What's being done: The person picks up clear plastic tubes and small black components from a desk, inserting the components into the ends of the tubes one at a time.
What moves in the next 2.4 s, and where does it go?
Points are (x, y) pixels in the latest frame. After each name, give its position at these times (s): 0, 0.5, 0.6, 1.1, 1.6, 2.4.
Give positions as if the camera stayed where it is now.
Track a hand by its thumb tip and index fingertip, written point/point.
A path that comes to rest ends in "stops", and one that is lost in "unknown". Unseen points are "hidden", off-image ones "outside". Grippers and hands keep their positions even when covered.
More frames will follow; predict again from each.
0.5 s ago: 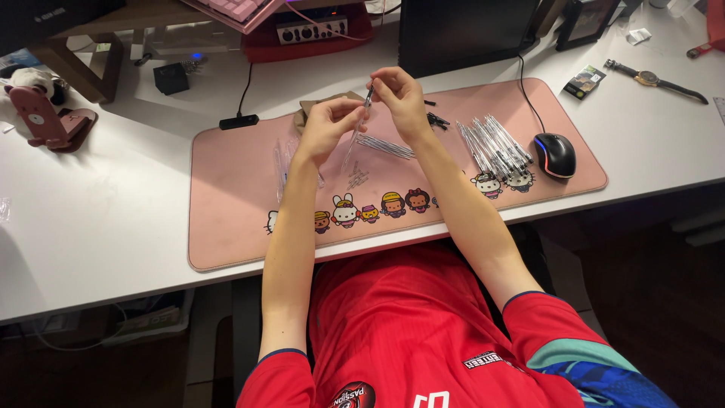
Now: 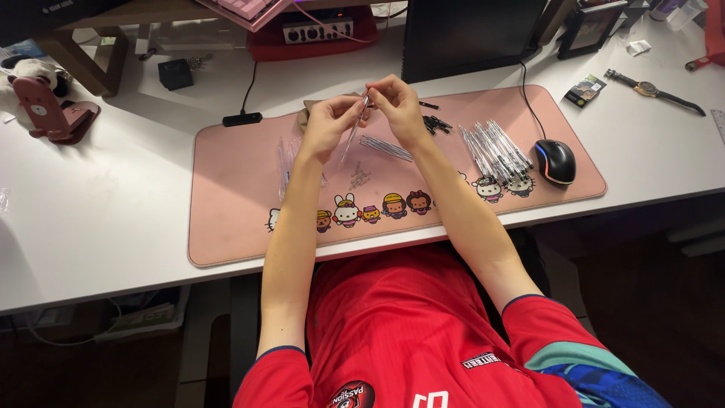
clear plastic pen tube: (356, 127) (355, 129) (355, 128) (366, 108) (365, 113) (364, 106)
right hand: (369, 91)/(368, 89) (362, 96)/(360, 85) (361, 95)/(361, 82) (367, 92)/(370, 69) (366, 93)/(371, 76) (368, 93)/(373, 66)

